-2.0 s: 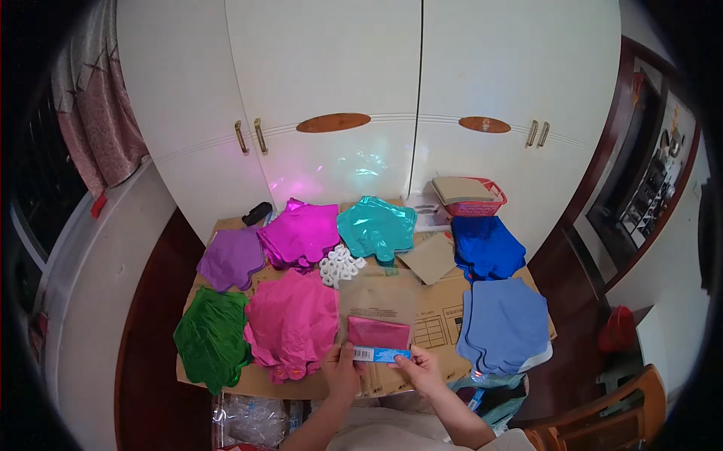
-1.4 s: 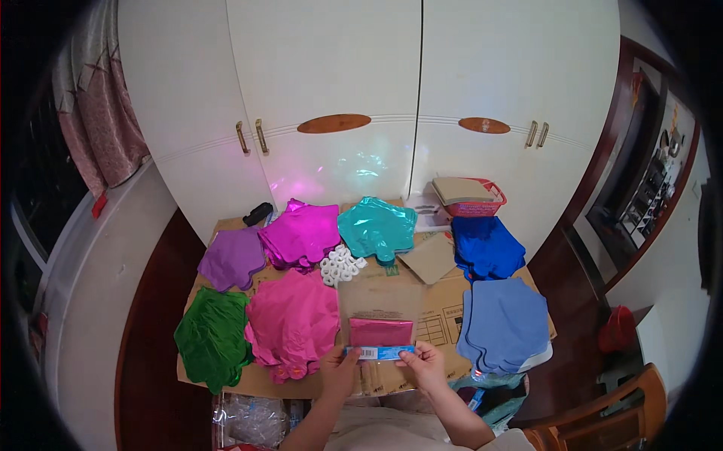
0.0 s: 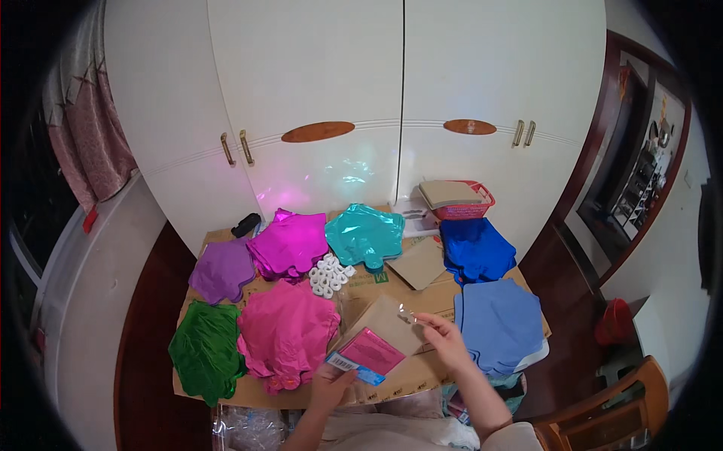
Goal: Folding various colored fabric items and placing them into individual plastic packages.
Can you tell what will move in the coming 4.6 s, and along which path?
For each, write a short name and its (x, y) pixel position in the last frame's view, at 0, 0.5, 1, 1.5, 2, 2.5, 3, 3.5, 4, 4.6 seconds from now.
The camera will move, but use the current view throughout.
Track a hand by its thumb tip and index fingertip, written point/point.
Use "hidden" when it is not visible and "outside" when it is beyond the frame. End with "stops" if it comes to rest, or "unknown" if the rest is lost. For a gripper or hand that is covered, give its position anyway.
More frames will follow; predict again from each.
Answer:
clear plastic package with pink foil and cardboard backing: (375, 342) (376, 361) (378, 355) (385, 345) (383, 348) (382, 348) (388, 346) (378, 332) stops
left hand: (354, 370)/(354, 358) (342, 380)/(346, 367) (346, 372)/(345, 365) (367, 375)/(359, 357) (371, 378)/(361, 359) (370, 376)/(362, 357) (372, 378)/(372, 359) (374, 370)/(373, 360) (365, 362)/(363, 348) (351, 389)/(351, 381)
right hand: (418, 326)/(412, 323) (422, 340)/(417, 341) (415, 337)/(411, 338) (412, 330)/(412, 325) (389, 331)/(388, 326) (389, 336)/(385, 328) (362, 340)/(356, 318) (393, 266)/(391, 257) (409, 267)/(407, 262) (382, 370)/(376, 358)

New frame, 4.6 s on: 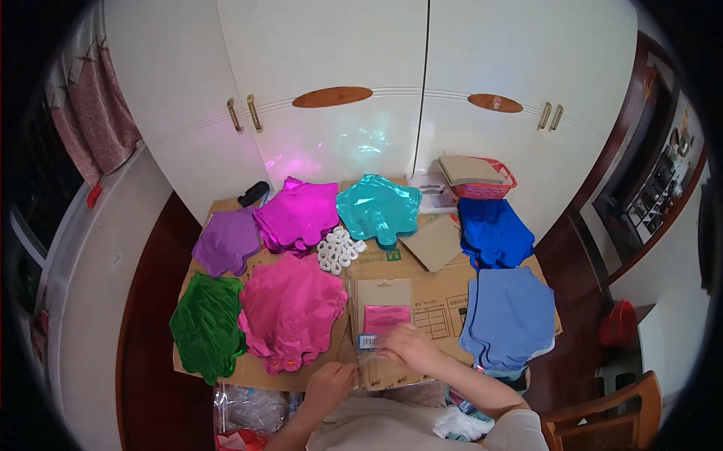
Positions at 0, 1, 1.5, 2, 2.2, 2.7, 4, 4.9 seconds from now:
clear plastic package with pink foil and cardboard backing: (385, 317) (383, 316) (386, 315) (388, 312) (389, 315) (393, 318) (395, 337) (398, 334)
left hand: (353, 374)/(353, 365) (362, 364)/(358, 362) (358, 349)/(357, 347) (376, 340)/(371, 311) (375, 342)/(370, 314) (397, 370)/(396, 362) (347, 388)/(347, 381) (366, 369)/(353, 363)
right hand: (387, 356)/(381, 343) (386, 350)/(384, 340) (386, 352)/(384, 340) (387, 352)/(383, 340) (389, 353)/(388, 339) (410, 350)/(403, 342) (410, 389)/(409, 368) (409, 368)/(417, 347)

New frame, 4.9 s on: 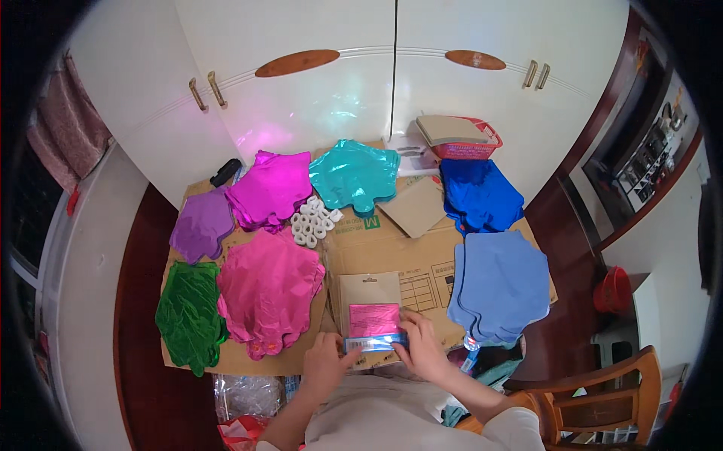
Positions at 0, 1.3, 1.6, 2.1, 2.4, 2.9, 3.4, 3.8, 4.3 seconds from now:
clear plastic package with pink foil and cardboard backing: (373, 312) (473, 368) (460, 369) (458, 362) (458, 362) hidden hidden hidden hidden
left hand: (351, 347)/(337, 341) (375, 393)/(379, 389) (338, 401)/(345, 398) (242, 374)/(245, 377) (228, 378)/(229, 375) (208, 388)/(205, 376) (202, 355)/(199, 352) (259, 327)/(249, 317) (265, 328)/(251, 315)
right hand: (396, 344)/(403, 320) (488, 371)/(488, 372) (476, 378)/(479, 382) (472, 358)/(475, 348) (347, 399)/(338, 393) (265, 335)/(262, 326) (255, 323)/(263, 318) (266, 297)/(270, 297) (260, 325)/(260, 301)

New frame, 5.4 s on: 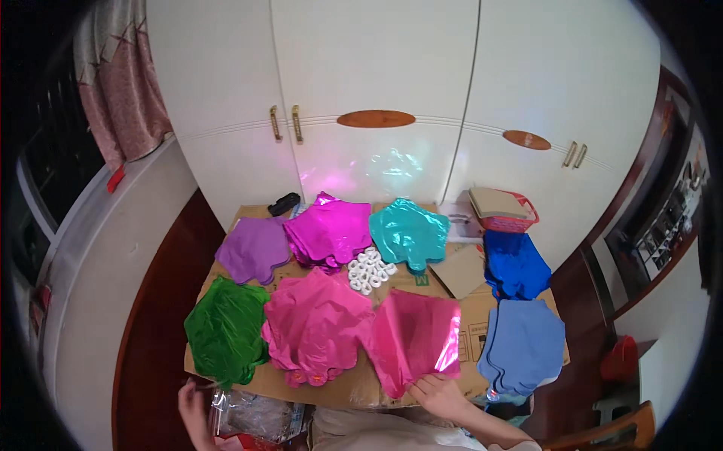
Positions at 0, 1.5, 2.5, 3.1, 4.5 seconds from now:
bunch of shell-shaped foil sheets with light blue top sheet: (526, 343) (530, 339) (529, 337) (555, 337) (517, 257)
left hand: (201, 395)/(194, 385) (467, 373)/(478, 353) (489, 368)/(497, 353) (491, 363)/(499, 347) (487, 276)/(491, 259)
right hand: (419, 396)/(412, 387) (490, 366)/(493, 361) (495, 357)/(500, 359) (581, 339)/(578, 337) (490, 269)/(497, 275)

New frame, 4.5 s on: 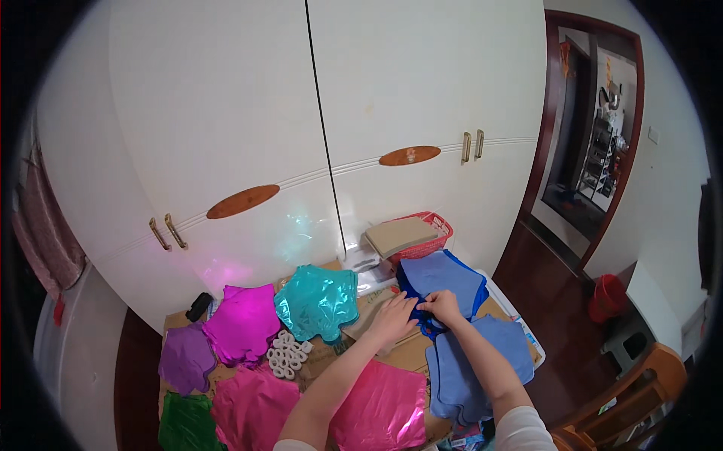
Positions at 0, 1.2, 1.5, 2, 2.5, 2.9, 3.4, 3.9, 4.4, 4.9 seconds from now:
bunch of shell-shaped foil sheets with light blue top sheet: (443, 282) (304, 289) (303, 300) (313, 293) (333, 230) (244, 271) (248, 314) (251, 310) (251, 299) (181, 282)
left hand: (416, 315)/(413, 297) (291, 343)/(287, 336) (292, 345)/(290, 337) (307, 338)/(303, 330) (313, 334)/(308, 335) (276, 345)/(273, 343) (235, 363)/(232, 358) (242, 349)/(237, 338) (249, 354)/(247, 348) (229, 363)/(225, 358)
right hand: (419, 304)/(429, 306) (315, 326)/(316, 323) (317, 337)/(317, 332) (312, 326)/(319, 319) (355, 212)/(361, 212) (252, 310)/(251, 307) (250, 347)/(253, 344) (248, 343)/(255, 335) (262, 296)/(268, 295) (193, 325)/(189, 322)

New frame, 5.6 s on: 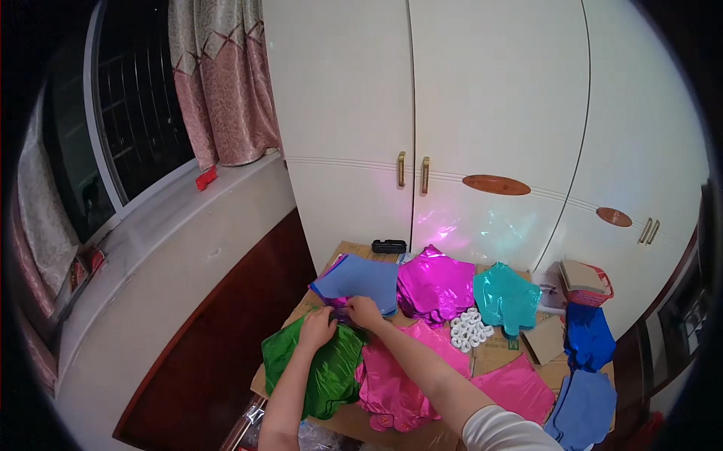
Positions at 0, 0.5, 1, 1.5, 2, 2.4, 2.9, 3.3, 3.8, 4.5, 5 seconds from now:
bunch of shell-shaped foil sheets with light blue top sheet: (358, 283) (374, 271) (338, 305) (312, 355) (317, 356) (322, 350) (477, 261) (508, 392) (498, 408) (482, 427) (484, 427)
left hand: (336, 321)/(330, 310) (354, 315)/(357, 306) (298, 336)/(290, 319) (270, 385)/(271, 385) (280, 389)/(278, 383) (299, 394)/(297, 383) (297, 394)/(295, 377) (463, 415)/(467, 401) (465, 406)/(466, 385) outside outside
right hand: (345, 309)/(348, 307) (384, 269)/(387, 274) (318, 349)/(319, 345) (288, 399)/(292, 396) (288, 387)/(292, 382) (295, 376)/(296, 375) (503, 293)/(508, 282) (483, 446)/(483, 438) (510, 439)/(527, 412) (514, 407)/(524, 384) (510, 387)/(512, 374)

